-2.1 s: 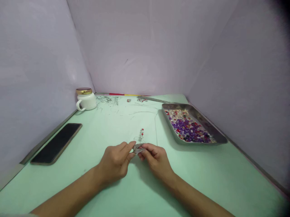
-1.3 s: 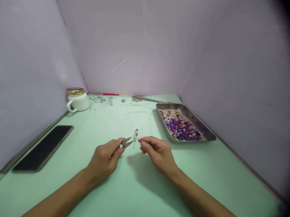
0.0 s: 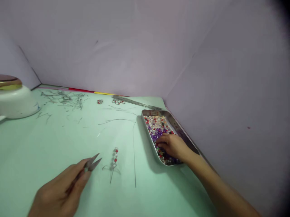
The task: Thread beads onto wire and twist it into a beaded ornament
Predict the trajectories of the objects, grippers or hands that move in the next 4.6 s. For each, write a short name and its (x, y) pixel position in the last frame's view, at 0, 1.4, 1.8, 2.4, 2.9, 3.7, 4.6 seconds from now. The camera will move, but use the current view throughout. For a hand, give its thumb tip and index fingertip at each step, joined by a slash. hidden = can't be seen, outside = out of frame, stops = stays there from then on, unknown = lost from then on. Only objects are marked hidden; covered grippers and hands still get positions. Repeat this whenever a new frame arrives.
beaded wire ornament: (115, 162) (105, 155) (104, 160) (103, 165) (103, 166) (106, 169) (119, 182)
red bead: hidden (125, 176) (123, 184) (125, 182) (125, 183) (122, 187) (122, 199)
right hand: (160, 144)/(155, 145) (128, 180)/(124, 169) (124, 191)/(122, 178) (127, 186)/(122, 178) (127, 185)/(122, 179) (130, 184)/(118, 190) (128, 197)/(124, 198)

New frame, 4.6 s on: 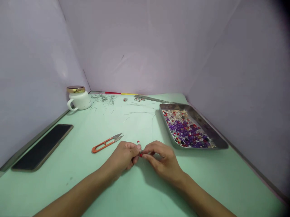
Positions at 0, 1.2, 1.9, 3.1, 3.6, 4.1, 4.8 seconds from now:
beaded wire ornament: (139, 147) (138, 184) (137, 157) (141, 151) (141, 153) (141, 157) (136, 161)
left hand: (143, 146)/(136, 160) (127, 192)/(133, 196) (131, 140)/(135, 139) (139, 147)/(141, 146) (139, 151)/(142, 154) (126, 150)/(132, 153) (133, 150)/(140, 150)
right hand: (145, 155)/(142, 154) (141, 173)/(140, 167) (137, 163)/(135, 163) (141, 152)/(139, 152) (141, 151)/(136, 150) (140, 151)/(138, 155) (135, 164)/(133, 168)

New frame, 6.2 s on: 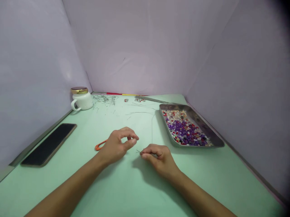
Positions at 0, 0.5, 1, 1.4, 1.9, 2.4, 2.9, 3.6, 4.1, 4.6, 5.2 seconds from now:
beaded wire ornament: (141, 153) (138, 160) (139, 154) (140, 152) (144, 151) (139, 177) (142, 151) (144, 158) (148, 152) (146, 159) (147, 154)
left hand: (136, 142)/(139, 144) (136, 156)/(136, 160) (136, 155)/(135, 156) (138, 153)/(139, 155) (138, 151)/(137, 153) (140, 168)/(141, 173) (139, 147)/(139, 147) (141, 147)/(140, 153) (136, 141)/(134, 142) (135, 150)/(139, 155) (139, 143)/(139, 142)
right hand: (143, 154)/(141, 158) (138, 163)/(137, 166) (141, 155)/(139, 157) (142, 151)/(139, 152) (144, 149)/(143, 152) (137, 179)/(140, 185) (142, 153)/(141, 156) (145, 154)/(144, 159) (148, 145)/(147, 150) (143, 151)/(144, 157) (145, 147)/(145, 152)

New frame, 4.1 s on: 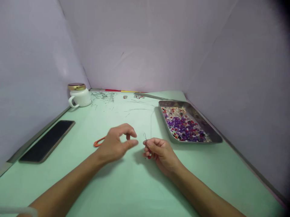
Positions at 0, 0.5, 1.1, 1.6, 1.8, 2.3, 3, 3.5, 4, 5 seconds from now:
beaded wire ornament: (147, 148) (145, 155) (146, 150) (145, 153) (141, 150) (147, 151) (145, 150) (146, 161) (145, 159) (136, 134)
left hand: (135, 137)/(133, 138) (134, 147)/(138, 151) (138, 139)/(138, 138) (143, 146)/(142, 149) (140, 145)/(140, 151) (140, 140)/(139, 147) (132, 132)/(132, 136) (142, 142)/(142, 142) (141, 140)/(140, 143) (129, 129)/(129, 129)
right hand: (147, 141)/(146, 146) (142, 147)/(143, 153) (144, 144)/(144, 148) (140, 148)/(141, 153) (140, 150)/(140, 154) (145, 143)/(144, 147) (142, 146)/(142, 151) (144, 147)/(141, 151) (142, 147)/(139, 152) (150, 135)/(145, 134)

